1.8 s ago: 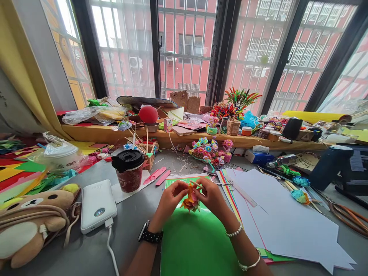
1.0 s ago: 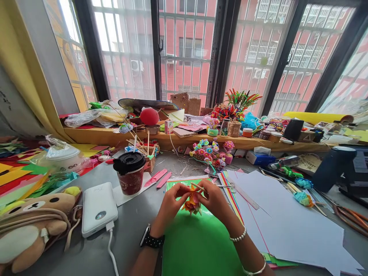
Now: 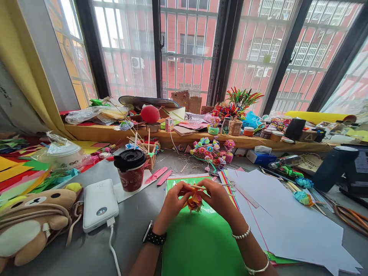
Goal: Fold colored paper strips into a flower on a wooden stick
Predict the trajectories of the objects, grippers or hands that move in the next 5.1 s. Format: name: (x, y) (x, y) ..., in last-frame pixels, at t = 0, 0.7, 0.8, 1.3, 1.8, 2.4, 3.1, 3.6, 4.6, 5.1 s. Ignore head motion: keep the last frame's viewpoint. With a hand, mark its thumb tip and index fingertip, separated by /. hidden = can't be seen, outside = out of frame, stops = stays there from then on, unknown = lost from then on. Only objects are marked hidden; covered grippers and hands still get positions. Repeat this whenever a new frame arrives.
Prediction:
orange and yellow paper flower: (194, 200) (195, 200) (195, 199) (193, 195) (193, 189) (192, 192) (193, 194) (194, 187) stops
left hand: (193, 192)/(192, 192) (195, 193)/(194, 193) (195, 192)/(193, 193) (191, 189)/(190, 185) (196, 196)/(196, 183) (197, 195)/(197, 186) (199, 197)/(199, 189) (195, 193)/(193, 183) stops
right hand: (198, 191)/(196, 191) (198, 192)/(196, 192) (198, 192)/(196, 193) (196, 190)/(195, 192) (201, 184)/(198, 180) (200, 188)/(195, 186) (200, 189)/(197, 188) (203, 183)/(198, 177) (202, 186)/(196, 183) (201, 187)/(197, 185)

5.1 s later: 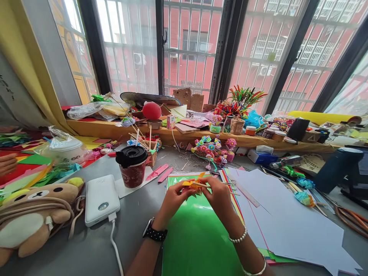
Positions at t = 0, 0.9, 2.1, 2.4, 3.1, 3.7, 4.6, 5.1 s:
orange and yellow paper flower: (194, 185) (185, 200) (188, 189) (186, 183) (194, 176) (196, 177) (198, 175) (197, 173)
thin wooden stick: (206, 186) (204, 200) (205, 189) (205, 184) (208, 183) (208, 184) (207, 195) (206, 193)
left hand: (196, 191)/(196, 182) (190, 186)/(194, 185) (188, 183)/(189, 180) (187, 182)/(187, 180) (191, 185)/(190, 184) (194, 187)/(193, 186) stops
right hand: (203, 186)/(198, 182) (193, 193)/(190, 193) (199, 186)/(194, 182) (197, 185)/(197, 186) (198, 182)/(199, 180) (199, 181)/(200, 181) stops

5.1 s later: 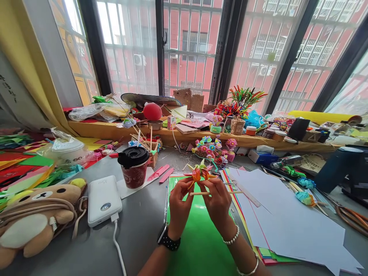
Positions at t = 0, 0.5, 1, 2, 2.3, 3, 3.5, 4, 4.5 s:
orange and yellow paper flower: (198, 173) (199, 174) (198, 175) (197, 192) (194, 191) stops
thin wooden stick: (207, 193) (210, 186) (210, 184) (212, 190) (211, 192) stops
right hand: (201, 184)/(200, 183) (202, 182)/(200, 182) (199, 183)/(199, 183) (203, 185)/(198, 182) (200, 186)/(196, 181) (200, 187)/(195, 182) (198, 189)/(194, 185) stops

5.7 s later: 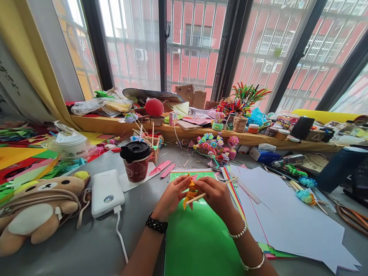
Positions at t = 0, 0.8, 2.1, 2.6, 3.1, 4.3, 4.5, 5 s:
orange and yellow paper flower: (191, 192) (190, 192) (187, 188) (188, 192) (194, 180) (191, 185) (192, 181) (193, 179)
thin wooden stick: (209, 192) (209, 193) (209, 187) (208, 188) (210, 183) (213, 186) (212, 183) (212, 183)
left hand: (192, 179)/(193, 180) (191, 178)/(191, 178) (186, 174)/(190, 178) (189, 174)/(193, 177) (192, 184)/(193, 169) (189, 183)/(195, 182) (187, 179)/(192, 177) (188, 179)/(190, 176)
right hand: (197, 186)/(194, 184) (195, 188)/(193, 188) (198, 188)/(195, 179) (191, 204)/(190, 180) (196, 189)/(198, 172) (196, 189)/(194, 179) (196, 186)/(195, 176) (198, 186)/(197, 174)

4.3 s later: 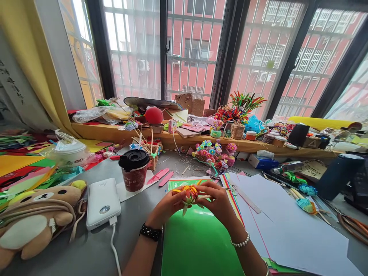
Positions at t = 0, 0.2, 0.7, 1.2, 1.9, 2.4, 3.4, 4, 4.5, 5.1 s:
orange and yellow paper flower: (190, 194) (190, 190) (191, 187) (191, 187) (193, 180) (185, 184) (182, 184) (186, 186) (189, 188) (190, 191)
thin wooden stick: (212, 195) (210, 191) (210, 192) (212, 186) (214, 191) (209, 198) (205, 204) (207, 188) (216, 196) (214, 196)
left hand: (187, 192)/(194, 190) (186, 187)/(191, 185) (186, 188)/(188, 184) (185, 187)/(186, 180) (187, 188)/(185, 172) (191, 191)/(186, 174) (189, 187)/(185, 178) (191, 191)/(188, 176) (193, 196)/(191, 180) (195, 198)/(192, 184)
right hand: (194, 199)/(192, 188) (194, 195)/(194, 185) (197, 195)/(195, 183) (200, 194)/(196, 179) (203, 186)/(201, 185) (196, 193)/(193, 190) (193, 195)/(190, 197) (202, 187)/(197, 187) (196, 199)/(200, 200) (195, 198)/(196, 194)

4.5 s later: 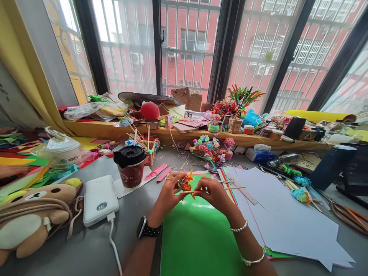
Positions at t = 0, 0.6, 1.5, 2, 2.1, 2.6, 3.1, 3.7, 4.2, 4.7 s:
thin wooden stick: (213, 190) (211, 190) (212, 192) (215, 189) (215, 188) (216, 187) (218, 193) (218, 196) (219, 191) (218, 188)
left hand: (190, 191)/(188, 175) (193, 192)/(189, 179) (193, 194)/(190, 181) (190, 190)/(189, 179) (190, 189)/(190, 182) (189, 188)/(190, 187) (191, 188)/(192, 189) (191, 189)/(192, 190) (190, 187)/(192, 185) (187, 186)/(191, 186)
right hand: (193, 193)/(198, 194) (192, 192)/(193, 189) (191, 195)/(192, 194) (195, 187)/(193, 187) (194, 187)/(192, 187) (193, 186)/(191, 188) (193, 185)/(195, 189) (192, 188)/(192, 191) (193, 185)/(195, 188) (192, 185)/(193, 186)

